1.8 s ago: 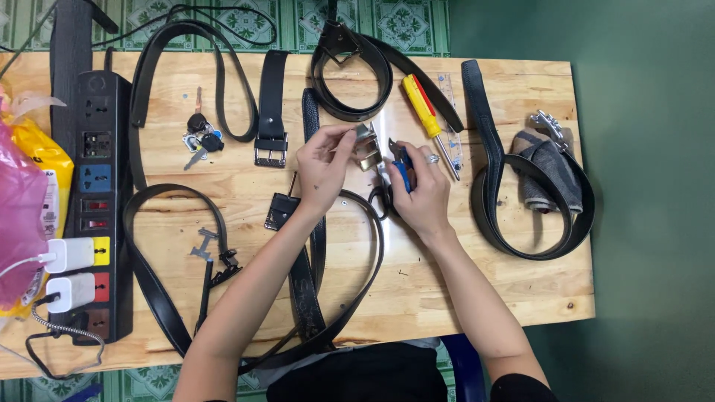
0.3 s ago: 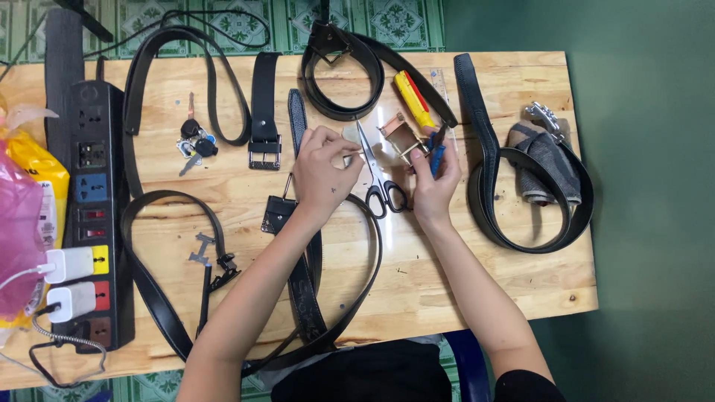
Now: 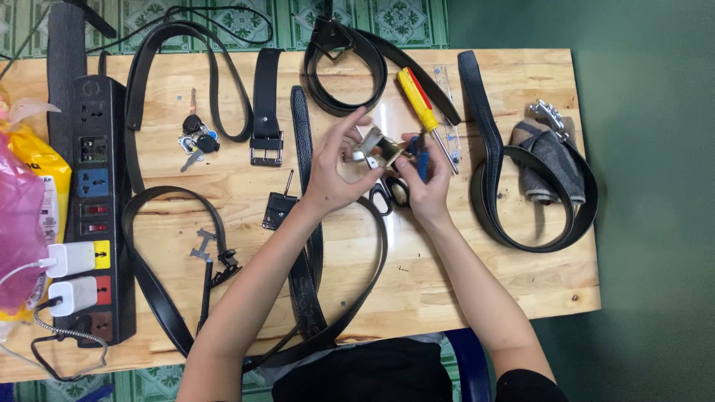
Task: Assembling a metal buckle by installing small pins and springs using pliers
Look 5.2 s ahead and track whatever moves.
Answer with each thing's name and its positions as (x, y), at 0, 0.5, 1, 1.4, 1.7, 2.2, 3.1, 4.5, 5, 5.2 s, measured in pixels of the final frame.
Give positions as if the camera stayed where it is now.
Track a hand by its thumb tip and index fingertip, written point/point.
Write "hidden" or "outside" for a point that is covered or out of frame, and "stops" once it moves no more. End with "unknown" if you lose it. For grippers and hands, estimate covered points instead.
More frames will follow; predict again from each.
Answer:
metal buckle frame: (385, 148) (360, 144) (360, 136) (324, 129) (337, 125) (338, 123) (343, 128) (356, 129) (351, 131) (342, 134)
blue-handled pliers: (420, 159) (414, 160) (414, 162) (416, 162) (416, 161) (407, 165) (395, 170) (402, 161) stops
small metal buckle clamp: (368, 143) (339, 153) hidden hidden hidden (330, 152) (361, 145) (373, 151) hidden hidden
left hand: (381, 168)/(360, 108) (368, 146)/(344, 146) (357, 141)/(362, 132) (324, 141)/(323, 112) (335, 138)/(331, 113) (329, 128)/(327, 134) (343, 132)/(336, 108) (368, 153)/(353, 101) (358, 138)/(331, 96) (362, 141)/(334, 100)
right hand: (399, 157)/(409, 133) (394, 159)/(403, 132) (397, 158)/(404, 131) (399, 157)/(409, 130) (400, 157)/(409, 131) (392, 163)/(396, 136) (385, 168)/(385, 141) (400, 166)/(397, 134) stops

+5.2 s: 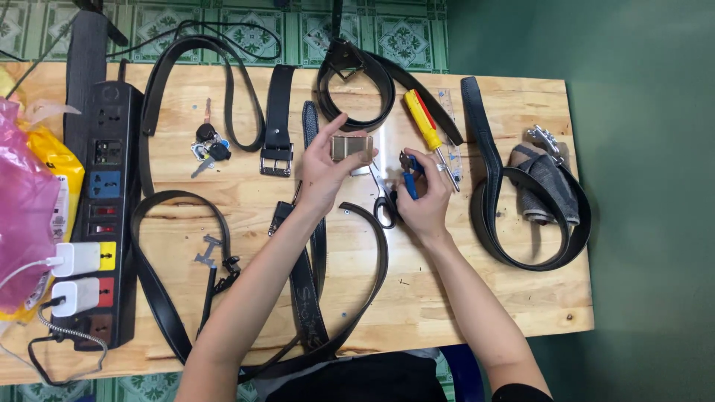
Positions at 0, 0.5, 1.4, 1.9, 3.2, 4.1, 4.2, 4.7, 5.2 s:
metal buckle frame: (351, 148) (360, 153) (357, 159) (354, 156) (366, 158) (366, 158) (366, 159) (370, 159) (366, 173)
blue-handled pliers: (409, 175) (408, 175) (394, 180) stops
left hand: (371, 155)/(344, 116) (362, 154)/(359, 133) (359, 141)/(361, 125) (357, 144)/(352, 129) (367, 153)/(360, 139) (368, 153)/(365, 139) (369, 155)/(367, 140) (370, 154)/(368, 134) (365, 153)/(364, 139)
right hand: (406, 182)/(405, 150) (404, 180)/(403, 149) (389, 184)/(391, 155) (382, 180)/(390, 154) (378, 178)/(393, 151) (381, 179)/(388, 156) stops

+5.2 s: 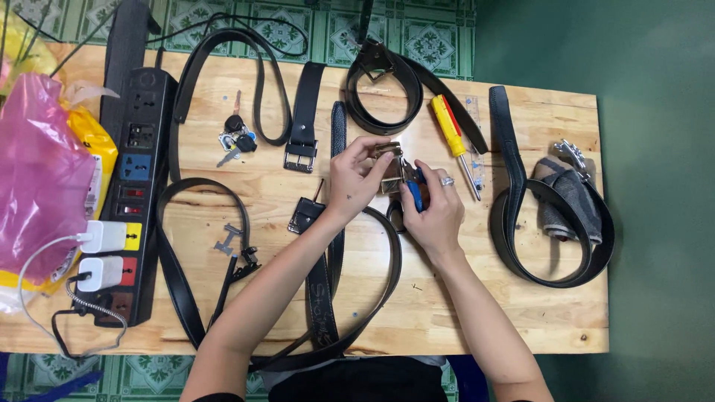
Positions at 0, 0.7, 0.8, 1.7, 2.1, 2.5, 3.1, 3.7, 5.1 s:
metal buckle frame: (390, 174) (401, 178) (403, 179) (420, 173) (407, 155) (369, 130) (377, 132) (378, 149) (384, 151)
blue-handled pliers: (413, 186) (417, 186) (416, 186) (440, 184) (440, 187) (433, 178) (428, 179) stops
small metal buckle clamp: (387, 150) (382, 145) (381, 147) (376, 181) stops
left hand: (390, 154)/(390, 141) (388, 146)/(383, 134) (384, 145)/(385, 137) (407, 171)/(399, 153) (393, 154)/(393, 145) (354, 133)/(347, 110) (366, 136)/(362, 113) (384, 155)/(376, 135) (396, 167)/(385, 132)
right hand: (402, 186)/(416, 163) (402, 183)/(416, 163) (403, 183)/(416, 162) (426, 177)/(436, 160) (421, 178)/(438, 158) (420, 181)/(445, 151) (416, 187)/(432, 162) stops

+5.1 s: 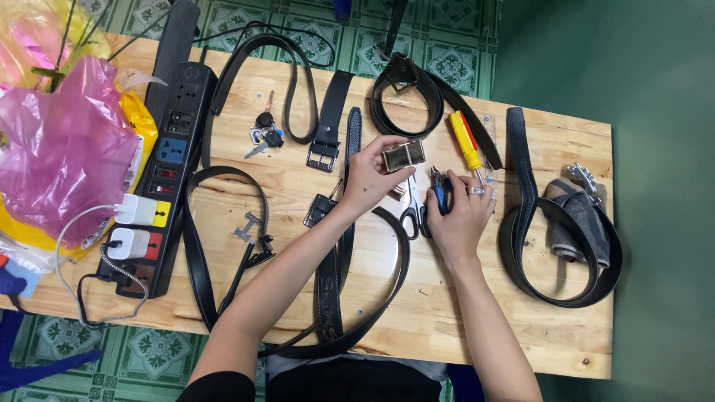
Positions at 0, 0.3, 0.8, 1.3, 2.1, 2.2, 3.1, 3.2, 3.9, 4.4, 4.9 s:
metal buckle frame: (403, 155) (412, 162) (418, 182) (420, 181) (407, 184) (416, 182) (424, 180) (423, 180) (416, 181) (413, 183) (413, 186)
left hand: (413, 172)/(405, 138) (418, 180)/(414, 146) (425, 197)/(425, 165) (424, 198)/(422, 165) (427, 200)/(423, 170) (427, 197)/(422, 167) (430, 192)/(426, 165) (430, 192)/(426, 165) (423, 197)/(415, 155) (421, 198)/(421, 165) (424, 199)/(423, 162)
right hand: (429, 192)/(448, 174) (429, 193)/(447, 173) (425, 190)/(436, 174) (437, 187)/(439, 183) (429, 190)/(428, 187) (436, 184)/(433, 183) (440, 185)/(438, 185) (439, 186)/(439, 184) (431, 187)/(430, 186) (425, 190)/(423, 191) (430, 191)/(427, 194)

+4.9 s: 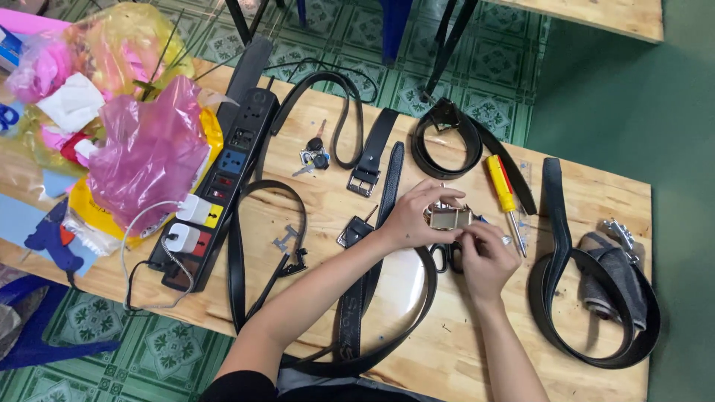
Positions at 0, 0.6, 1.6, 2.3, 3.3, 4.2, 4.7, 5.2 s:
metal buckle frame: (450, 219) (451, 218) (461, 210) (462, 212) (462, 213) (439, 183) (443, 187) (462, 219)
left hand: (460, 232)/(463, 197) (462, 232)/(464, 193) (466, 219)/(461, 185) (462, 223)/(461, 173) (464, 228)/(468, 198) (442, 194)/(436, 170) (442, 199)/(448, 176) (462, 233)/(474, 192)
right hand: (466, 226)/(463, 228) (464, 228)/(464, 226) (475, 222)/(477, 220) (476, 222)/(477, 222) (474, 222)/(478, 221) (467, 218)/(481, 211) (470, 225)/(477, 215) (454, 227)/(478, 205)

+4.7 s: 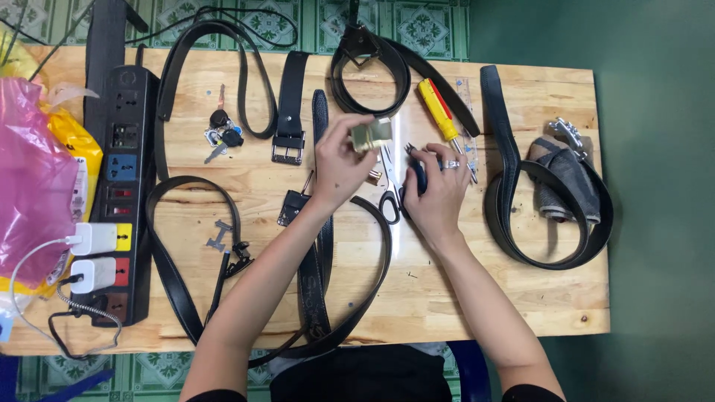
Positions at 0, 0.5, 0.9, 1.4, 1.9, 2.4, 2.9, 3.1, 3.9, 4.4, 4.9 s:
metal buckle frame: (371, 135) (398, 166) (436, 154) (436, 157) (431, 152) (417, 155) (413, 159) stops
small metal buckle clamp: (373, 176) (373, 176) (373, 176) (377, 165) (386, 168) (373, 143) (380, 141) (381, 141) (381, 141) (378, 142) (380, 155)
left hand: (374, 148)/(373, 121) (400, 182)/(403, 133) (357, 149)/(368, 142) (379, 172)/(389, 160) (379, 172)/(393, 153) (374, 146)/(376, 122) (372, 148)/(379, 125) (376, 140)/(379, 122) (378, 144)/(377, 135) (380, 146)/(380, 141) (382, 152)/(380, 132)
right hand: (410, 169)/(415, 157) (393, 176)/(410, 147) (428, 160)/(452, 138) (432, 165)/(454, 140) (422, 168)/(445, 139) (413, 167)/(436, 138) (405, 170)/(427, 141) (405, 169)/(426, 140) (400, 175)/(427, 149) (405, 172)/(431, 149) (399, 174)/(421, 146)

